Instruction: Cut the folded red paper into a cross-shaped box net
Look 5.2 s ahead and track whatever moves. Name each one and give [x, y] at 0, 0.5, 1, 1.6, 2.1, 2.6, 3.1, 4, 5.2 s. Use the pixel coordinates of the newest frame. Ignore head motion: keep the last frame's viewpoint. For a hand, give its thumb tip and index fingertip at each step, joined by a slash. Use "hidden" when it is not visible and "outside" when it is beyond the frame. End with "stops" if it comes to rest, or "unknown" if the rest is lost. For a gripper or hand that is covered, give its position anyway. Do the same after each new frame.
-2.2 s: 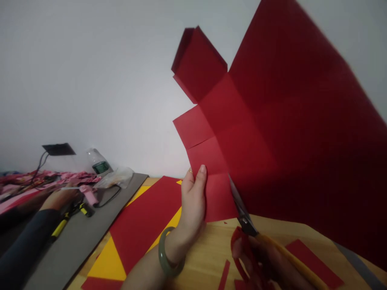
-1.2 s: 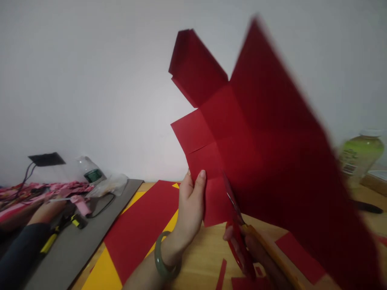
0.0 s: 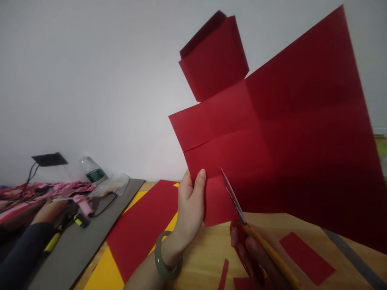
large creased red paper sheet: [263, 139] [264, 137] [263, 138] [267, 138] [266, 139] [266, 136] [270, 140] [268, 138] [262, 152]
left hand: [203, 169]/[208, 176] [203, 169]/[209, 174] [203, 168]/[208, 174] [202, 169]/[204, 182] [204, 169]/[207, 176] [202, 168]/[206, 179] [206, 170]/[210, 173] [206, 169]/[212, 164] [207, 164]/[207, 155]
right hand: [226, 229]/[234, 247] [237, 229]/[242, 250] [238, 231]/[237, 247] [239, 224]/[227, 239] [224, 228]/[234, 244] [221, 236]/[242, 247] [228, 230]/[221, 231] [241, 232]/[228, 238] unknown

